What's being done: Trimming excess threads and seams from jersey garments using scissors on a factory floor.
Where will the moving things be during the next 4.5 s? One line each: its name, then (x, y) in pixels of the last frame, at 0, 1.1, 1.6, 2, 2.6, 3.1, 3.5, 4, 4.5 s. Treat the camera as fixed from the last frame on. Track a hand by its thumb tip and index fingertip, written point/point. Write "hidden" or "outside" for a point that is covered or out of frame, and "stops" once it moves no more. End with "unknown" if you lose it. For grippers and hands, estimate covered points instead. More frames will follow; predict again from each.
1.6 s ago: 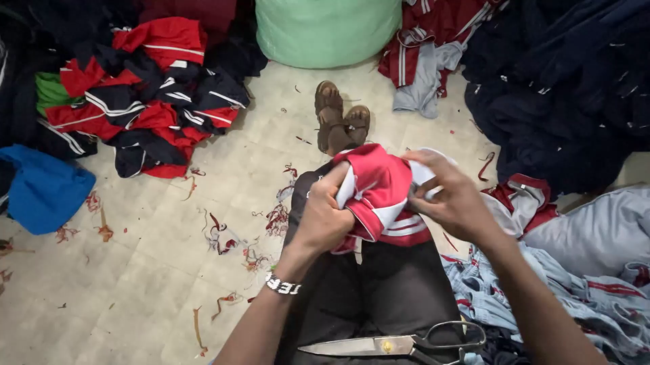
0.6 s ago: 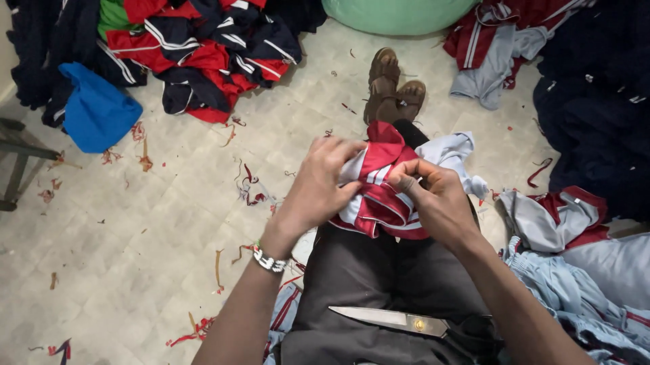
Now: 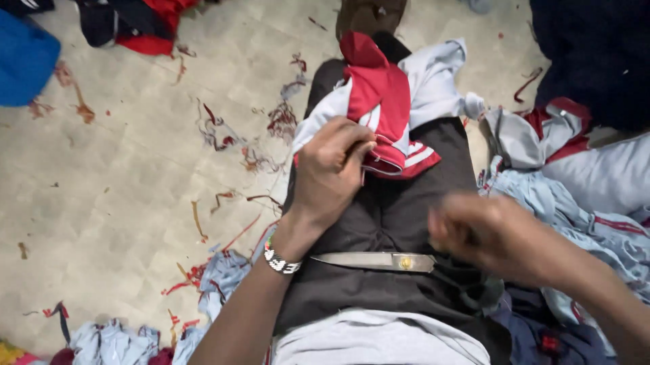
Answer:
red and pale grey jersey: (386, 109) (386, 111) (388, 105) (417, 121) (477, 166) hidden hidden hidden outside
red and pale grey jersey: (536, 135) (536, 135) (536, 135) (536, 135) (536, 135) (536, 135) (593, 133) (644, 108) (585, 95)
large tailor's scissors: (408, 263) (478, 208) (441, 201) (428, 269) hidden hidden hidden hidden (386, 268)
left hand: (366, 146)/(374, 137) (355, 153)/(365, 149) (356, 160)/(365, 154) (318, 110)/(322, 112) (533, 199)/(528, 177) (491, 145)/(494, 106) (552, 135)/(556, 97) (490, 128)/(490, 101) (443, 107)/(440, 77)
right hand: (440, 242)/(449, 240) (531, 286)/(526, 283) (503, 254)/(502, 260) (478, 331)/(508, 298) (544, 172)/(577, 80) (637, 51)/(627, 55) (527, 185)/(537, 184) (641, 155)/(639, 163) (556, 113)/(563, 100)

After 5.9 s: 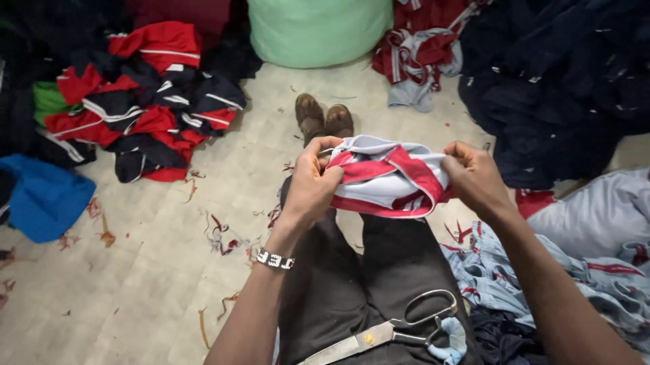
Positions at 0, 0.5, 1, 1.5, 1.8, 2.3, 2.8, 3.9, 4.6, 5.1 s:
red and pale grey jersey: (386, 179) (335, 187) (330, 196) (313, 200) (316, 206) (320, 207) (319, 205) (327, 201) stops
large tailor's scissors: (374, 338) (374, 338) (374, 338) (374, 338) (374, 338) (398, 327) (415, 268) (407, 284) (404, 294) (393, 278)
left hand: (334, 172)/(341, 143) (273, 199)/(280, 189) (316, 226)/(304, 213) (307, 249)/(305, 236) (302, 263)/(302, 257) (307, 256)/(295, 235) (300, 249)/(301, 243) (296, 247)/(294, 235) (285, 252)/(285, 250) (269, 263)/(273, 255)
right hand: (440, 162)/(432, 164) (382, 190)/(378, 186) (333, 226)/(340, 219) (349, 274)/(353, 266) (433, 322)/(408, 300) (458, 332)/(426, 301) (439, 327)/(455, 330) (430, 319)/(447, 334) (435, 326)/(448, 342) (417, 331)/(425, 331)

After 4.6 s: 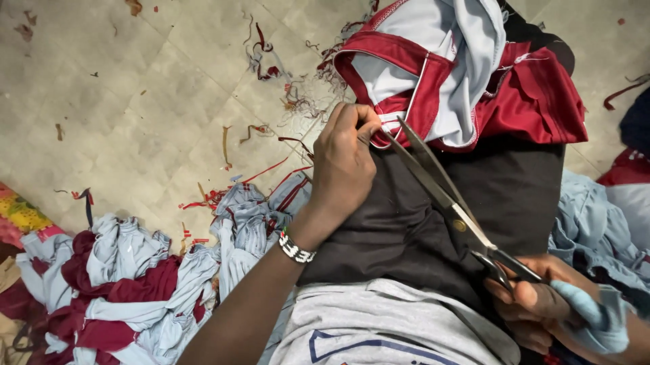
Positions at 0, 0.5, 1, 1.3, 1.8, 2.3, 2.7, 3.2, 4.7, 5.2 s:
red and pale grey jersey: (457, 81) (457, 80) (457, 80) (468, 63) (467, 64) (451, 67) (451, 67) (505, 65) (487, 73) (480, 71)
large tailor's scissors: (462, 221) (457, 199) (505, 154) (513, 151) (472, 147) (462, 116) (448, 77) outside outside outside
left hand: (368, 129)/(372, 128) (341, 135)/(352, 127) (348, 75)/(368, 38) (448, 53)/(446, 59) (429, 56)/(430, 56) (333, 61)/(337, 62) (331, 90)/(318, 28) (402, 39)/(401, 67) (436, 20)/(432, 8) (397, 8)/(399, 15)
right hand: (515, 287)/(508, 300) (486, 281)/(487, 278) (536, 208)/(512, 229) (538, 206)/(520, 228) (510, 202)/(492, 216) (448, 186)/(461, 189) (440, 146)/(456, 125) outside (473, 70)/(491, 65) (468, 72)/(487, 69)

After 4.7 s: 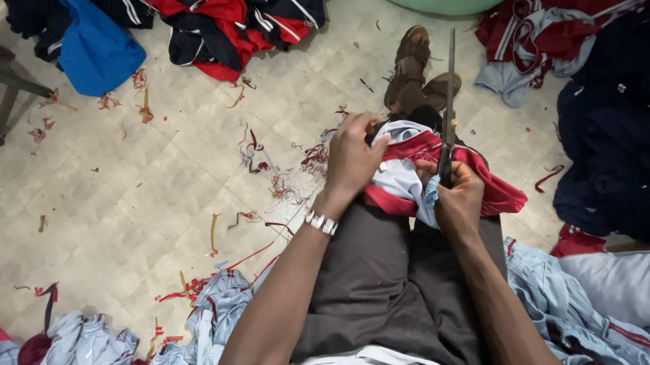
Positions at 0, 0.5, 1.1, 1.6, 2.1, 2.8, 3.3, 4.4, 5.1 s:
red and pale grey jersey: (427, 174) (422, 173) (421, 174) (424, 173) (433, 164) (499, 207) (510, 201) (417, 141) (417, 153)
large tailor's scissors: (449, 122) (446, 127) (406, 208) (393, 194) (460, 144) (626, 197) outside (426, 122) (465, 96)
left hand: (386, 140)/(382, 133) (359, 132)/(361, 136) (347, 132)/(352, 134) (334, 133)/(340, 134) (407, 187)/(402, 181) (402, 156)/(406, 140) (470, 209)/(440, 196) (360, 134)/(358, 130) (333, 131)/(342, 136)
right hand: (417, 172)/(429, 169) (413, 174)/(426, 171) (442, 251)/(433, 263) (407, 237)/(409, 243) (433, 194)/(443, 193) (584, 236)/(575, 228) (608, 222)/(596, 213) (429, 168)/(434, 158) (431, 155)/(459, 149)

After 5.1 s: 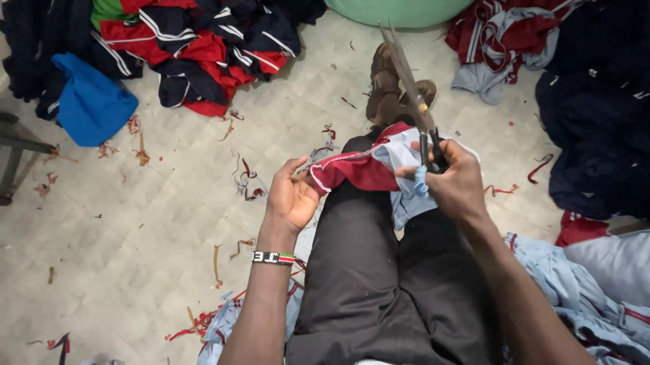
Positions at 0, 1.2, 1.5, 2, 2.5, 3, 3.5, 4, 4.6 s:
red and pale grey jersey: (386, 167) (372, 174) (374, 176) (379, 174) (368, 179) stops
large tailor's scissors: (421, 109) (369, 238) (392, 258) (401, 265) (369, 259) (349, 246) (394, 259) (381, 273) (400, 251)
left hand: (303, 156)/(313, 159) (319, 208)/(320, 188) (315, 206)/(320, 206) (325, 206)/(325, 203) (306, 206)/(306, 205) (310, 212)/(310, 211) (312, 218)/(313, 218) (306, 220)/(306, 218) (265, 222)/(264, 219)
right hand: (398, 169)/(425, 160) (410, 272)/(417, 299) (437, 298)/(423, 311) (450, 303)/(445, 333) (410, 294)/(410, 314) (381, 279)/(380, 305) (436, 299)/(434, 322) (427, 310)/(424, 324) (415, 310)/(422, 313)

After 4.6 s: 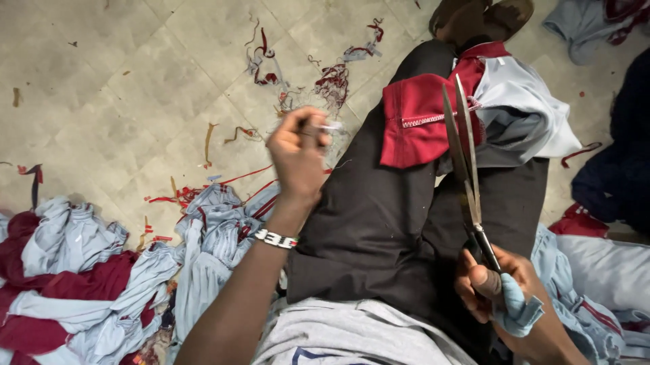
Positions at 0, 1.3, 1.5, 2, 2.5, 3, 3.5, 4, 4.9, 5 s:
red and pale grey jersey: (475, 109) (478, 110) (476, 105) (478, 104) (495, 98) (505, 86) (519, 88) (517, 92) (503, 97) (503, 98)
large tailor's scissors: (471, 203) (449, 212) (445, 215) (441, 212) (479, 89) (546, 22) (527, 29) (527, 39) stops
left hand: (320, 119)/(321, 115) (387, 120)/(397, 122) (383, 111)/(387, 117) (368, 115)/(366, 97) (419, 138)/(407, 98) (429, 92)/(435, 36) (447, 106)/(464, 87) (445, 103)/(453, 95) (422, 111)/(439, 78) (423, 106)/(435, 88)
right hand: (470, 270)/(467, 272) (471, 265)/(460, 287) (476, 269)/(463, 288) (475, 263)/(461, 287) (413, 173)/(445, 143) (462, 106)/(484, 110) (457, 101)/(474, 104) (455, 105)/(474, 113) (453, 97)/(471, 105) (454, 95)/(470, 104)

